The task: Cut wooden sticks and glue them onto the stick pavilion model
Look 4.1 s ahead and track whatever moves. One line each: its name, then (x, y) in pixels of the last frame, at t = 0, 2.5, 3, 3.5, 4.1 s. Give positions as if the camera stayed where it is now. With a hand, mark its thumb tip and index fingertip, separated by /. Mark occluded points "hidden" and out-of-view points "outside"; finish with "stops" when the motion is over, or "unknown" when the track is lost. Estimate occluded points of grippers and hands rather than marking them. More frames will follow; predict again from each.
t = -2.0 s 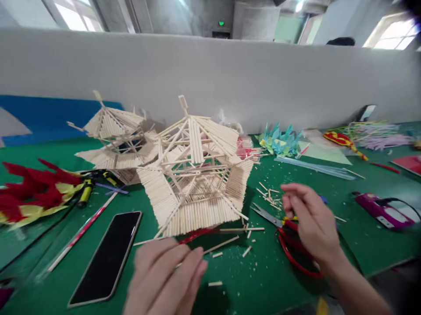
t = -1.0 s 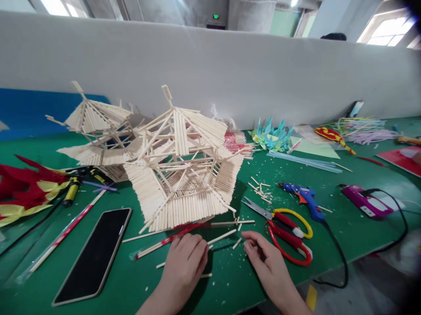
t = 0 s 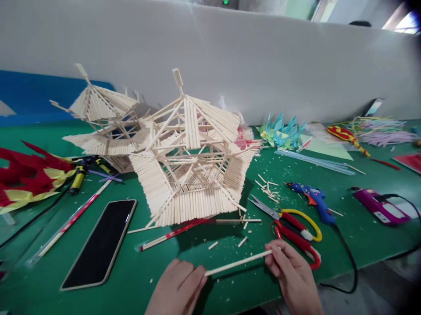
wooden stick: (234, 264) (200, 154) stops
right hand: (272, 245)/(267, 250) (204, 131)/(193, 113) (203, 130)/(191, 112) (205, 126)/(189, 115) (204, 125)/(190, 115)

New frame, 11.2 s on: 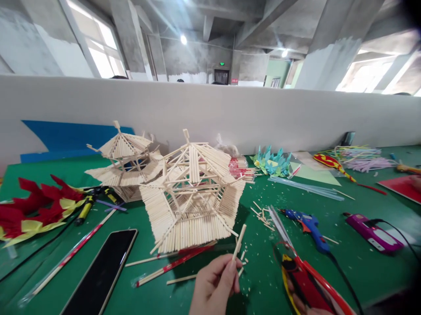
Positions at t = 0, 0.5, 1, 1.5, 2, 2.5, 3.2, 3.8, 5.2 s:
wooden stick: (237, 248) (239, 246) (246, 255) (251, 264) (254, 270) (258, 276) (259, 279) (253, 271) (254, 266)
red and yellow scissors: hidden hidden (280, 298) (274, 296) (275, 304) (276, 313) outside (271, 313) (272, 312)
left hand: (238, 260)/(244, 268) (237, 259)/(244, 263) (240, 268)/(249, 269) (241, 277)/(251, 282) unknown

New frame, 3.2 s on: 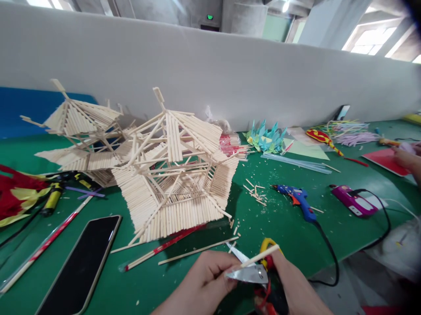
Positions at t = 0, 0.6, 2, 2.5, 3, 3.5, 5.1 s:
wooden stick: (253, 261) (247, 252) (248, 249) (247, 251) (248, 251) (249, 260) hidden
red and yellow scissors: (263, 276) (259, 272) (260, 272) (259, 275) (259, 275) (258, 281) (277, 227)
left hand: (242, 274)/(244, 299) (235, 266)/(248, 276) (244, 261)/(251, 273) (243, 263)/(246, 278) (242, 261)/(244, 280) (244, 273)/(238, 289) unknown
right hand: (262, 294)/(256, 265) (258, 301)/(252, 262) (260, 301)/(254, 268) (254, 297)/(252, 271) (256, 294)/(252, 276) (256, 292)/(252, 265) unknown

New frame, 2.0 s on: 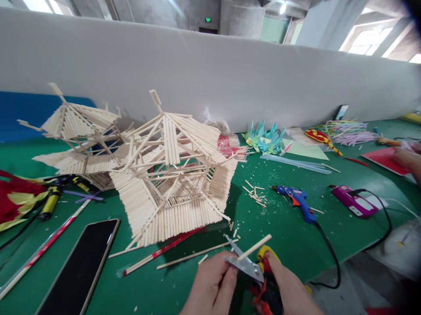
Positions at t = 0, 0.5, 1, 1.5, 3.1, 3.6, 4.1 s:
wooden stick: (247, 253) (247, 255) (247, 255) (248, 264) hidden hidden hidden
red and yellow scissors: (261, 275) (260, 278) (260, 278) (259, 284) (277, 228) stops
left hand: (243, 265)/(250, 277) (242, 268)/(246, 283) (241, 266)/(243, 284) (243, 278)/(237, 294) unknown
right hand: (261, 306)/(254, 272) (255, 302)/(252, 274) (257, 298)/(253, 279) (257, 296)/(253, 268) unknown

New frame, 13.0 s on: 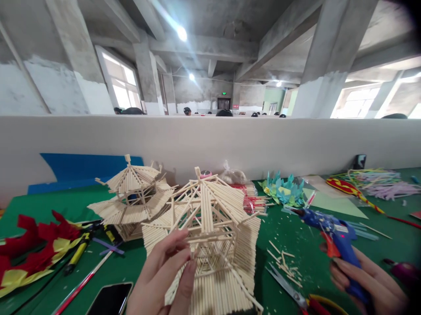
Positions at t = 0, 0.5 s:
wooden stick: (189, 220) (200, 258)
left hand: (188, 264)/(197, 257) (203, 272)/(210, 278)

